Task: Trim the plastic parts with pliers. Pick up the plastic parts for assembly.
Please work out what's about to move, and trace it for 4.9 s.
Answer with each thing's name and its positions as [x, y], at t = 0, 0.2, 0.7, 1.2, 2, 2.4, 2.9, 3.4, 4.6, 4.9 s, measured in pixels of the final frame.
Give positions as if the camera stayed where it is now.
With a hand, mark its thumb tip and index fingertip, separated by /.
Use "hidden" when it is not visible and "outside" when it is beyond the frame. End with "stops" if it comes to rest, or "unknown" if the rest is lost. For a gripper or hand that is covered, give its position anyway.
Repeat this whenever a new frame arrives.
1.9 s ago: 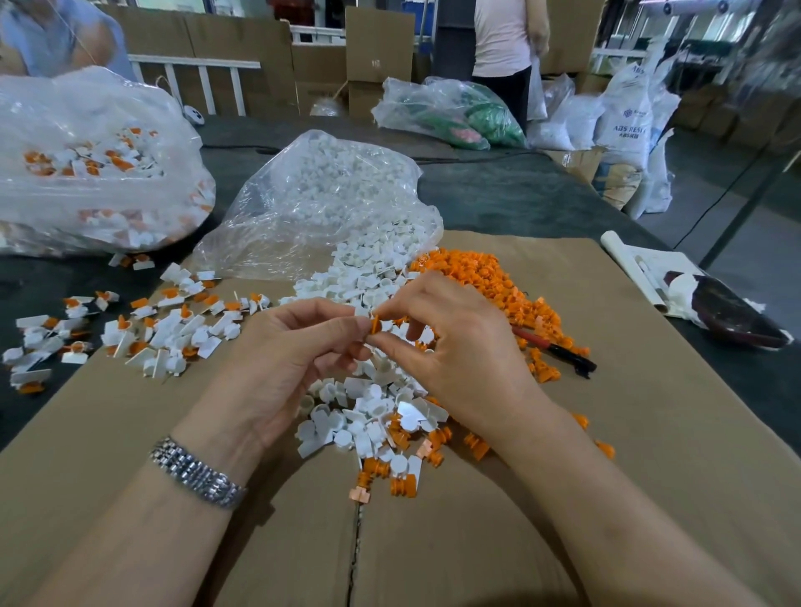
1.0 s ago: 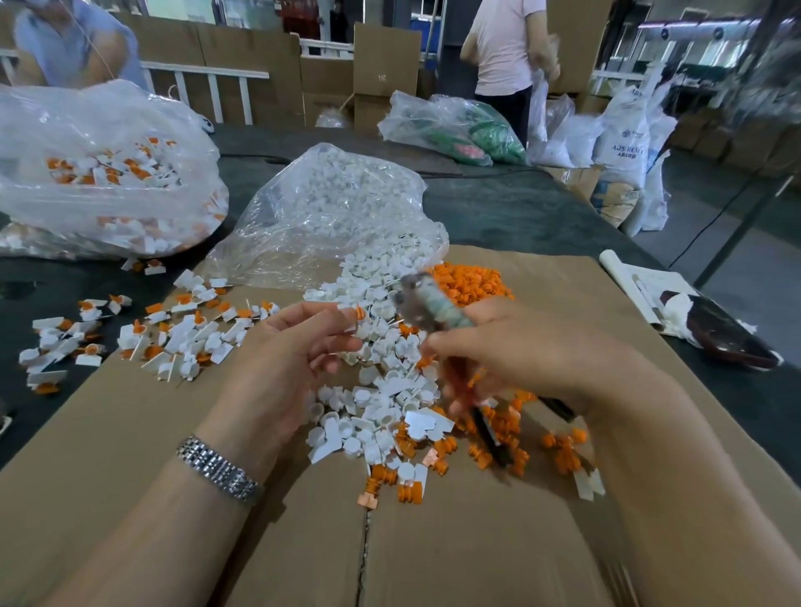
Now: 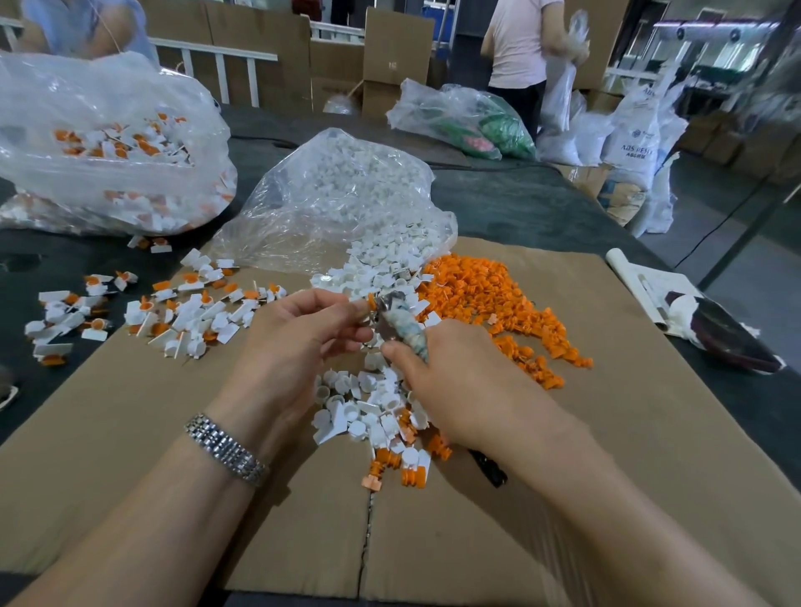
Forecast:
pliers with red and black handles: [425, 363] [441, 369] [528, 333] [536, 341] [536, 341] [536, 341] [536, 341] [536, 341] [536, 341] [510, 347]
small white plastic part: hidden hidden hidden hidden [400, 326] [399, 322] [405, 332] [397, 319] [390, 321] [387, 316]
small orange plastic part: hidden hidden hidden hidden hidden [414, 315] [411, 323] [411, 314] [398, 323] [394, 316]
left hand: [367, 308]/[362, 308] [359, 296]/[362, 299] [372, 333]/[375, 326] [389, 354]/[383, 347] [394, 341]/[406, 320] [400, 335]/[408, 310] [410, 333]/[415, 313] [398, 325]/[403, 302] [393, 331]/[389, 327] [391, 323]/[385, 315]
right hand: [379, 340]/[418, 379] [386, 330]/[419, 396] [473, 324]/[510, 318] [451, 361]/[482, 355] [447, 313]/[445, 315] [427, 314]/[422, 314] [413, 321]/[421, 329] [414, 330]/[410, 302] [425, 316]/[440, 297] [474, 345]/[507, 329]

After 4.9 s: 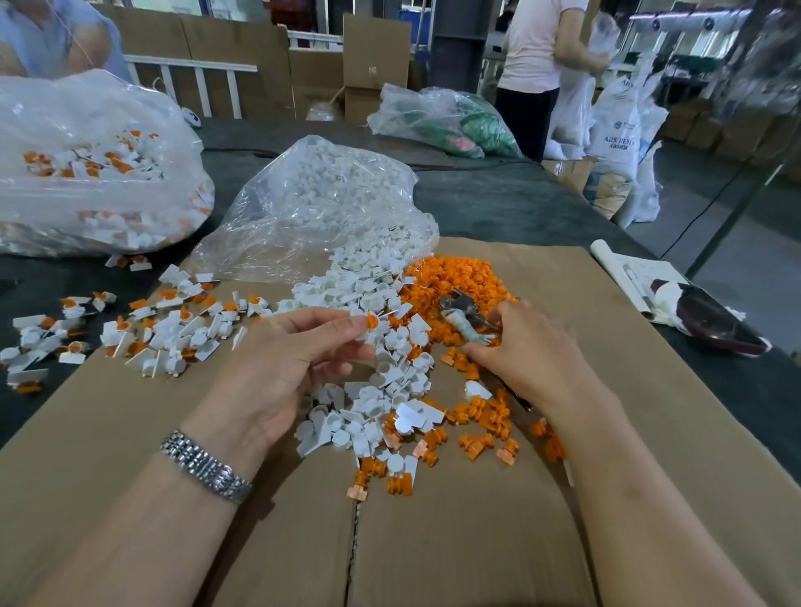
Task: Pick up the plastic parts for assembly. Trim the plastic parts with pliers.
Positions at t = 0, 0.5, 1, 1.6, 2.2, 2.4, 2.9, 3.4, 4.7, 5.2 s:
pliers with red and black handles: [494, 344] [476, 321] [416, 372] [422, 379] [504, 335] [497, 346] [524, 342] stops
small white plastic part: [364, 320] [350, 303] [350, 305] [352, 314] hidden hidden hidden hidden hidden hidden
small orange plastic part: [372, 320] [358, 303] [356, 305] [359, 310] hidden hidden hidden hidden hidden hidden
small white plastic part: hidden hidden hidden hidden hidden hidden hidden [380, 363] [392, 325] [386, 338]
small orange plastic part: hidden hidden hidden hidden hidden hidden [438, 377] hidden hidden [394, 324]
left hand: [367, 328]/[363, 320] [351, 303]/[350, 305] [353, 307]/[345, 310] [346, 304]/[350, 317] [328, 313]/[336, 307] [376, 352]/[378, 348] [393, 379]/[394, 361] [388, 366]/[387, 347] [394, 348]/[394, 341] [388, 351]/[390, 334]
right hand: [459, 345]/[492, 326] [452, 318]/[452, 332] [381, 350]/[406, 392] [379, 343]/[404, 396] [453, 334]/[492, 324] [454, 327]/[479, 314] [435, 384]/[437, 367] [442, 331]/[438, 317] [405, 332]/[402, 323] [400, 334]/[404, 321]

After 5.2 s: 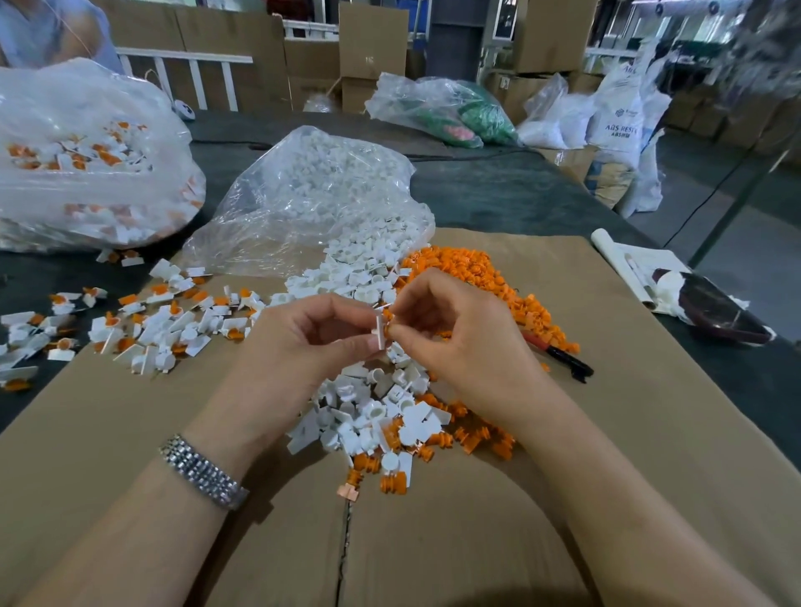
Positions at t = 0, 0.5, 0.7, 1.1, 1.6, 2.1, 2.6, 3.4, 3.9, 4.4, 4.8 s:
pliers with red and black handles: [519, 335] [519, 335] [519, 335] [519, 335] [519, 335] [519, 335] [498, 345] [409, 365] [408, 369] [439, 350] [505, 325]
small white plastic part: [379, 332] [369, 315] [368, 316] [369, 313] [370, 317] [368, 320] [360, 317] [340, 297] [342, 304] [335, 298] hidden
small orange plastic part: [387, 318] [385, 318] [383, 316] [383, 320] [382, 323] [380, 330] [368, 320] [348, 299] [353, 305] [343, 295] hidden
left hand: [381, 345]/[383, 327] [369, 333]/[375, 309] [371, 331]/[376, 313] [370, 324]/[374, 318] [367, 330]/[376, 324] [373, 335]/[372, 331] [362, 325]/[360, 317] [342, 298]/[335, 298] [343, 311]/[341, 309] [327, 294]/[334, 298] [293, 299]/[299, 279]
right hand: [394, 328]/[397, 315] [388, 330]/[383, 305] [387, 327]/[384, 303] [389, 330]/[388, 306] [387, 329]/[387, 308] [382, 340]/[379, 317] [459, 347]/[508, 346] [379, 346]/[395, 383] [367, 355]/[405, 390] [392, 305]/[415, 364] [454, 319]/[496, 314]

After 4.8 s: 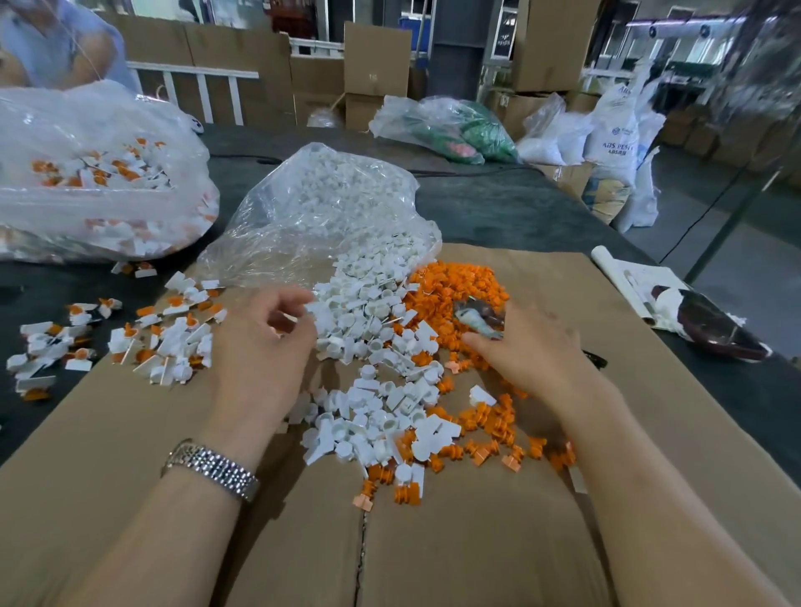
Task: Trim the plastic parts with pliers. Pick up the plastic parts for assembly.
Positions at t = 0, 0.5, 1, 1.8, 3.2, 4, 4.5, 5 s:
pliers with red and black handles: [511, 340] [492, 365] [492, 365] [492, 365] [492, 365] [509, 324] [416, 378] [416, 377]
small white plastic part: hidden hidden [385, 341] [391, 343] [385, 333] [361, 320] [350, 308] [350, 315]
small orange plastic part: hidden [445, 387] [431, 370] [404, 337] [394, 340] [370, 322] [357, 310] [359, 315]
left hand: [307, 314]/[314, 295] [381, 361]/[374, 357] [376, 351]/[384, 335] [386, 348]/[401, 329] [388, 348]/[387, 341] [366, 326]/[362, 320] [352, 311]/[343, 309] [354, 325]/[352, 323]
right hand: [461, 334]/[501, 330] [437, 380]/[448, 371] [430, 338]/[433, 328] [405, 353]/[404, 327] [396, 349]/[393, 328] [479, 315]/[489, 334] [388, 364]/[414, 391] [374, 361]/[411, 397]

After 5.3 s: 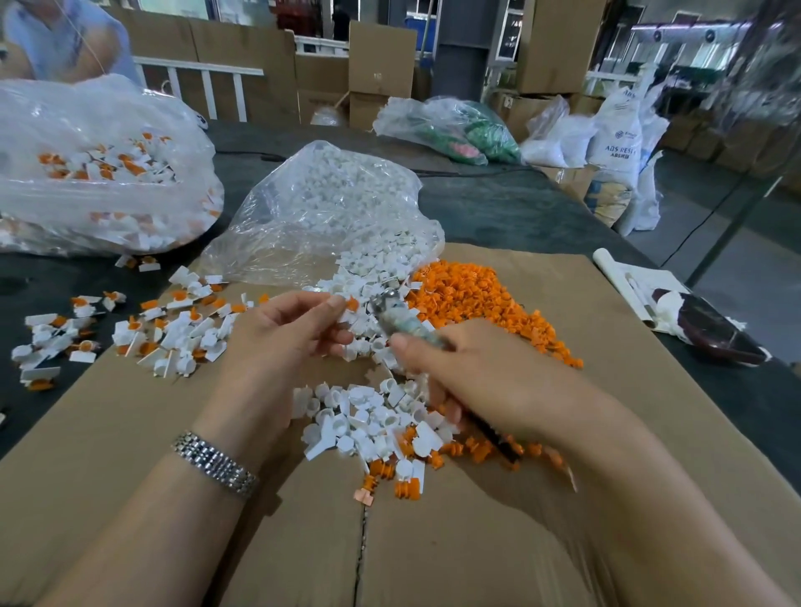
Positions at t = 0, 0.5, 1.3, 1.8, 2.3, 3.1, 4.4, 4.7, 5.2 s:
pliers with red and black handles: [444, 369] [508, 341] [526, 351] stops
small white plastic part: hidden hidden hidden hidden [390, 347] [390, 332] [387, 328] stops
left hand: [340, 301]/[345, 305] [390, 358]/[390, 355] [397, 360]/[390, 355] [365, 349]/[377, 340] [381, 351]/[394, 332] [384, 345]/[400, 324] [386, 342]/[390, 332] stops
right hand: [387, 333]/[429, 389] [461, 330]/[502, 328] [440, 362]/[442, 361] [445, 327]/[443, 327] [437, 330]/[430, 317] [407, 351]/[405, 322] [402, 342]/[401, 317] stops

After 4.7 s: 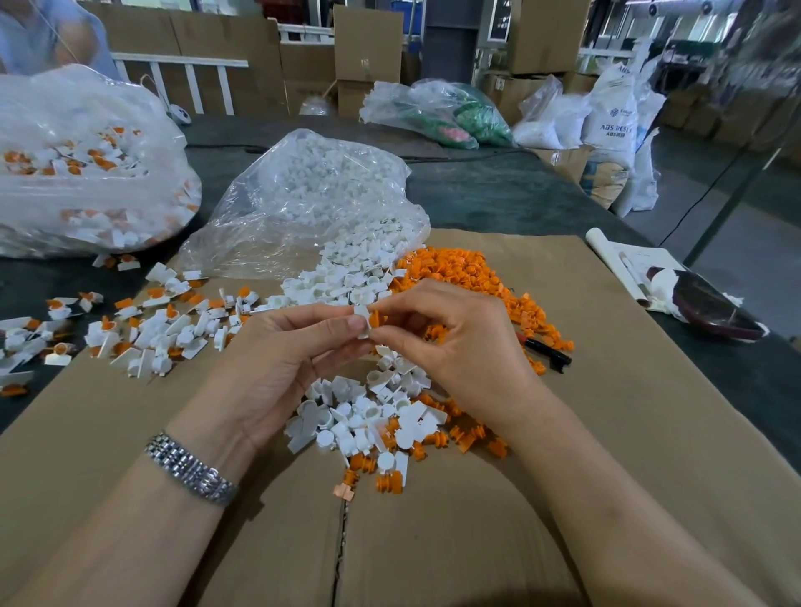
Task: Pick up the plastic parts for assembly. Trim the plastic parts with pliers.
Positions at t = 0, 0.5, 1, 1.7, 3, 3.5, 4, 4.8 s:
pliers with red and black handles: [508, 334] [508, 334] [508, 334] [470, 310] [449, 333] [496, 326] [484, 330] hidden
small white plastic part: [362, 317] [361, 315] [357, 322] [331, 301] [306, 301] [202, 377] stops
small orange plastic part: [374, 319] [374, 319] [364, 322] [337, 299] [312, 296] [205, 365] stops
left hand: [360, 330]/[366, 323] [364, 329]/[366, 326] [358, 329]/[356, 317] [333, 296]/[334, 296] [301, 290]/[305, 291] [373, 354]/[387, 331] [362, 339]/[358, 339] [376, 345]/[376, 346]
right hand: [379, 327]/[380, 304] [380, 328]/[379, 304] [453, 312]/[486, 308] [440, 298]/[445, 322] [393, 294]/[422, 337] [442, 321]/[484, 311] [460, 355]/[444, 350] [408, 309]/[414, 315]

